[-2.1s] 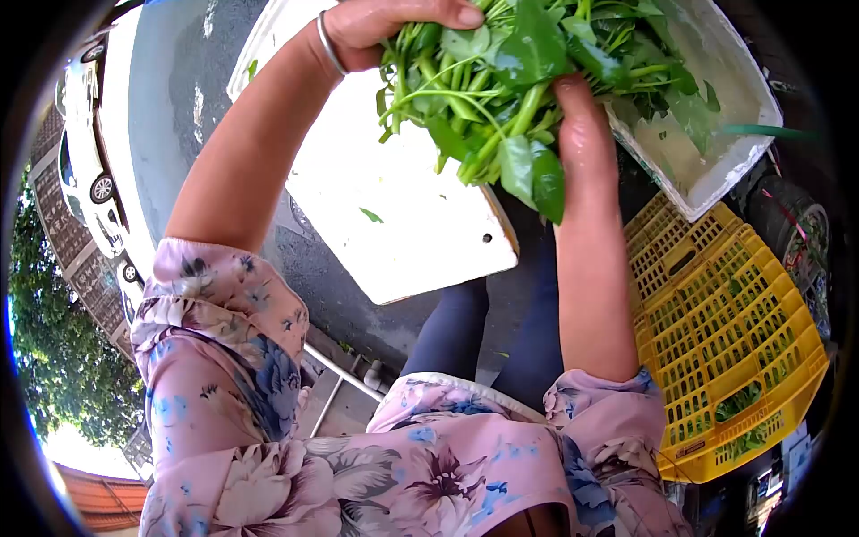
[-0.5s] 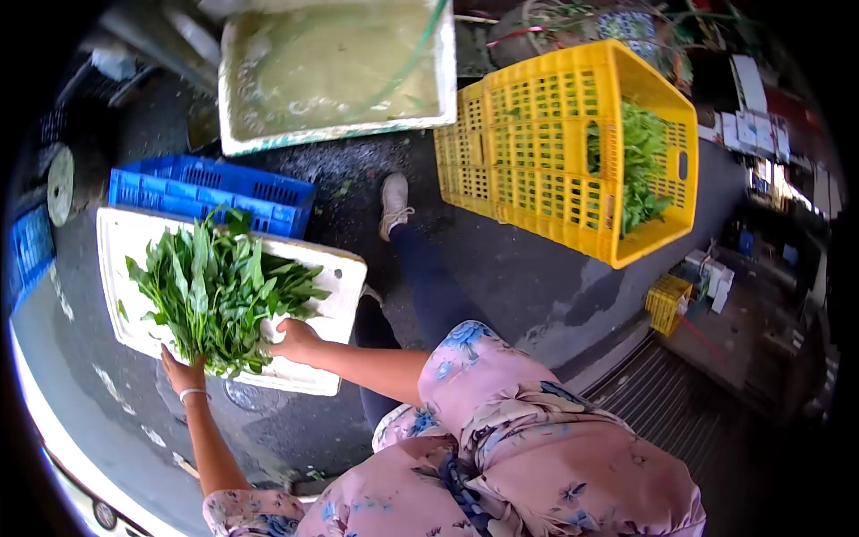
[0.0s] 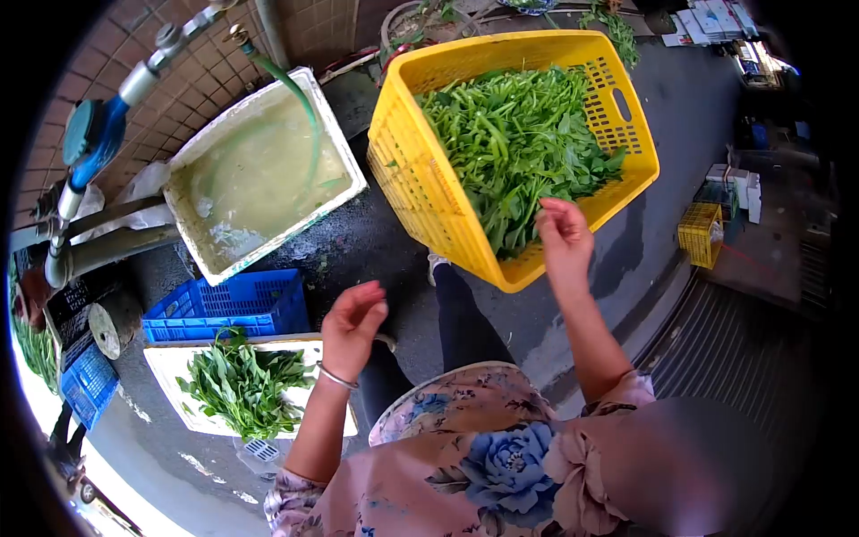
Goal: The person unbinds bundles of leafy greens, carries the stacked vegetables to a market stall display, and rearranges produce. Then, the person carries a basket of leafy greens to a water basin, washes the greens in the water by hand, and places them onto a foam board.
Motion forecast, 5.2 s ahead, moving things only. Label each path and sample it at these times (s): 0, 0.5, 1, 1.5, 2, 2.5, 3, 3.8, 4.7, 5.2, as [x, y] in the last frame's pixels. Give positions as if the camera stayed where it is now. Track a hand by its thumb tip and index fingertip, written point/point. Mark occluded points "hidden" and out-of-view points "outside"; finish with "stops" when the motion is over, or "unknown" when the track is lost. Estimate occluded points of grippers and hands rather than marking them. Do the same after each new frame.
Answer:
bunch of leafy water spinach: hidden [491, 163] [505, 173] [543, 177] [531, 201] [535, 202] [539, 196] [582, 190] [235, 228] [254, 183]
left hand: [382, 308]/[376, 286] [504, 189]/[462, 200] [507, 202]/[471, 192] [486, 142]/[511, 163] [482, 170]/[496, 181] [493, 154]/[500, 177] [499, 161]/[502, 179] [601, 157]/[559, 209] [230, 273]/[237, 239] [243, 189]/[236, 200]
right hand: [541, 213]/[543, 202] [482, 101]/[470, 85] [499, 137]/[479, 122] [574, 188]/[561, 171] [474, 140]/[461, 128] [558, 182]/[553, 182] [527, 127]/[529, 143] [615, 159]/[599, 174] [278, 239]/[284, 198] [256, 175]/[288, 162]

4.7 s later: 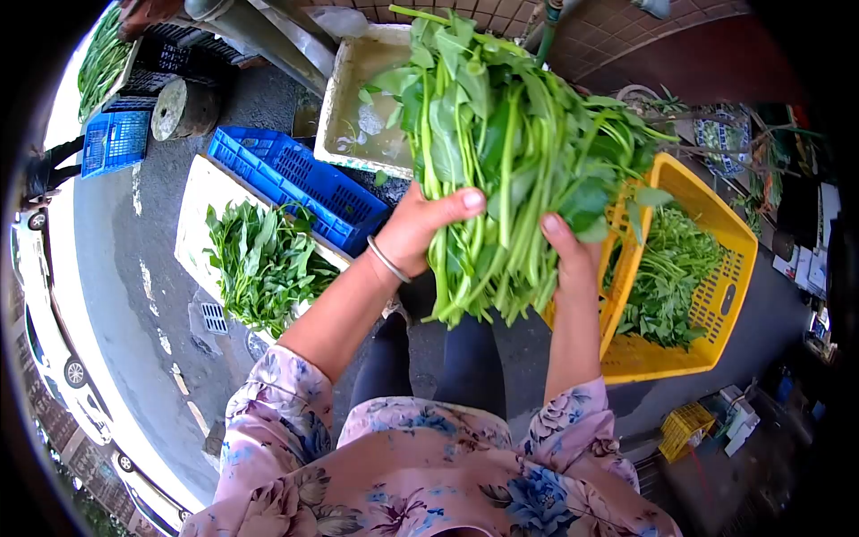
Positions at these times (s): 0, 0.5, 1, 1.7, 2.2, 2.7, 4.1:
bunch of leafy water spinach: [503, 161] [432, 116] [427, 125] [434, 113] [425, 122] [433, 125] [308, 142]
left hand: [483, 200]/[480, 166] [425, 108]/[403, 109] [421, 119]/[398, 119] [431, 98]/[416, 99] [411, 140]/[403, 140] [399, 114]/[383, 116] [224, 185]/[239, 181]
right hand: [545, 217]/[561, 186] [445, 107]/[470, 120] [443, 120]/[447, 129] [445, 142]/[471, 145] [434, 93]/[424, 86] [463, 122]/[496, 133] [302, 165]/[305, 155]

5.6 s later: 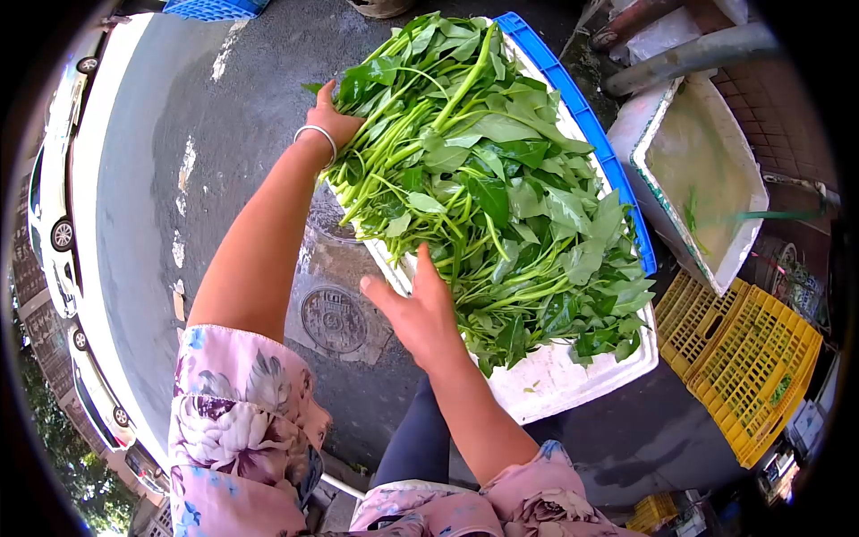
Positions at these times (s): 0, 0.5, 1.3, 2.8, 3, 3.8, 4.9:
large bunch of water spinach: hidden hidden hidden [768, 380] [767, 381] [769, 399] [760, 423]
thick green stalk: [466, 81] [468, 129] hidden hidden hidden hidden hidden
left hand: [367, 121]/[333, 89] [365, 108]/[354, 92] [342, 194]/[315, 167] [774, 357]/[765, 348] [772, 356]/[764, 351] [779, 377]/[771, 371] [752, 390]/[732, 386]
right hand: [375, 272]/[405, 253] [453, 124]/[457, 141] [481, 395]/[486, 372] [798, 362]/[795, 351] [785, 379]/[793, 355] [796, 373]/[794, 356] [791, 415]/[788, 415]

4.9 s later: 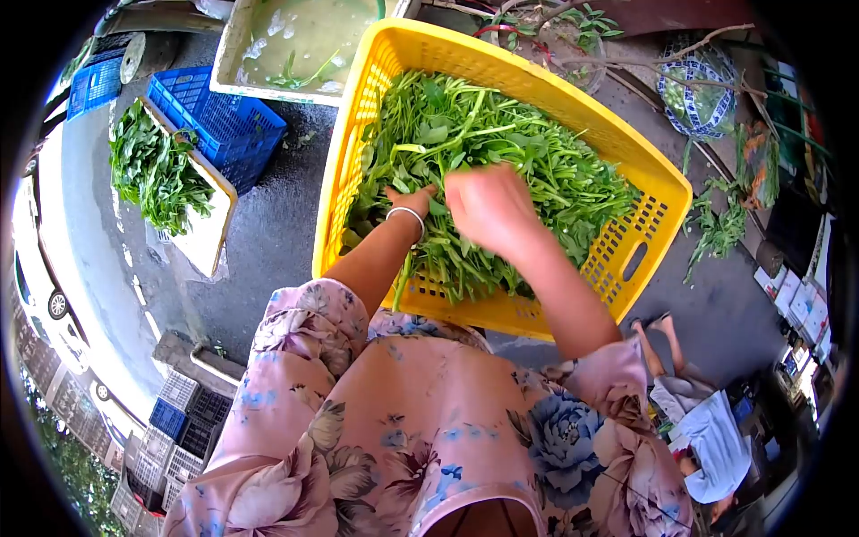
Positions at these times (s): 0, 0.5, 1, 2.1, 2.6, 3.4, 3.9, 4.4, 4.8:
large bunch of water spinach: [450, 235] [452, 238] [472, 244] [528, 270] [447, 232] [294, 42] [313, 43] stops
left hand: [431, 187]/[384, 191] [421, 203]/[379, 221] [451, 202]/[442, 217] [516, 351]/[518, 335] [221, 391]/[266, 340] [254, 57]/[256, 61] [233, 75]/[236, 62] [310, 65]/[312, 63] [247, 39]/[257, 35]
right hand: [461, 193]/[460, 197] [491, 239]/[503, 229] [497, 191]/[524, 215] [569, 355]/[562, 336] [419, 472]/[462, 431] [285, 61]/[313, 53] [331, 90]/[343, 89] [337, 72]/[336, 60] [327, 70]/[359, 60]

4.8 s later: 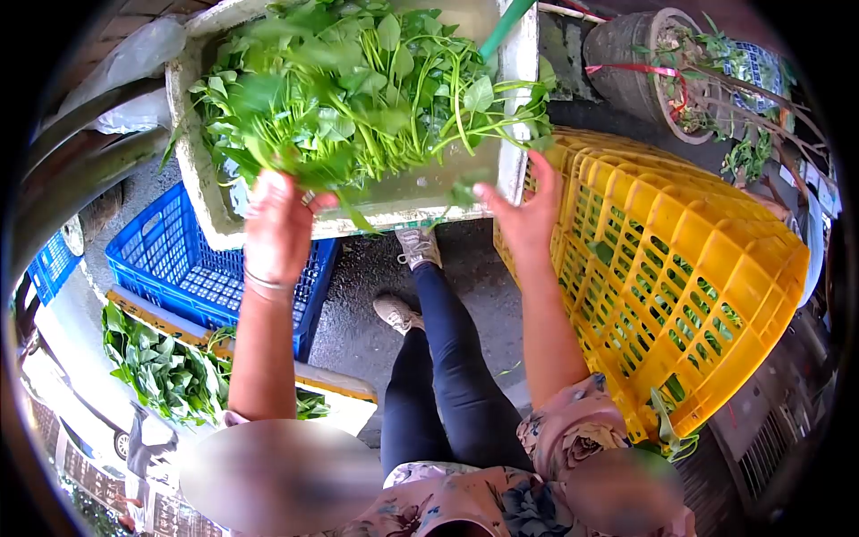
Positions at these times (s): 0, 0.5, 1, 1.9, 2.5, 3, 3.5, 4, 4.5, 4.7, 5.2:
large bunch of water spinach: [362, 101] [337, 103] [335, 88] [343, 104] [348, 127] [289, 231] [282, 415] [292, 386] [293, 375] [293, 385] [285, 379]
left hand: [277, 174]/[291, 151] [261, 135]/[201, 157] [336, 117]/[281, 112] [274, 112]/[280, 126] [265, 114]/[290, 109] [140, 290]/[162, 254] [239, 469]/[248, 459] [276, 453]/[266, 436] [243, 407]/[232, 396] [248, 426]/[221, 411] [265, 474]/[240, 462]
right hand: [483, 187]/[531, 156] [394, 121]/[413, 96] [332, 107]/[413, 87] [381, 80]/[405, 91] [367, 62]/[362, 70] [261, 191]/[253, 188] [314, 487]/[307, 476] [326, 446]/[325, 432] [334, 448]/[336, 430] [338, 436]/[353, 432] [307, 370]/[294, 357]

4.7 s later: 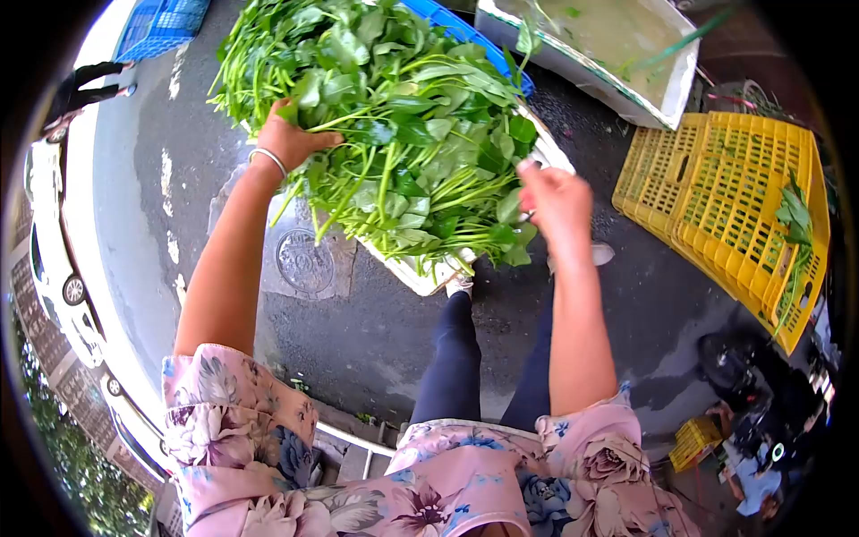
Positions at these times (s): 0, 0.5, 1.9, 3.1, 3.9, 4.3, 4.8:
small handful of green stems: hidden hidden [642, 58] outside outside [227, 71] [315, 59]
left hand: [336, 139]/[311, 106] [288, 225]/[267, 178] [366, 174]/[335, 160] [379, 171]/[350, 157] [275, 123]/[248, 131] [299, 149]/[302, 162] [263, 91]/[259, 97]
right hand: [523, 166]/[527, 188] [509, 99]/[497, 85] [627, 71]/[620, 70] outside outside [196, 98]/[210, 75] [266, 91]/[290, 67]

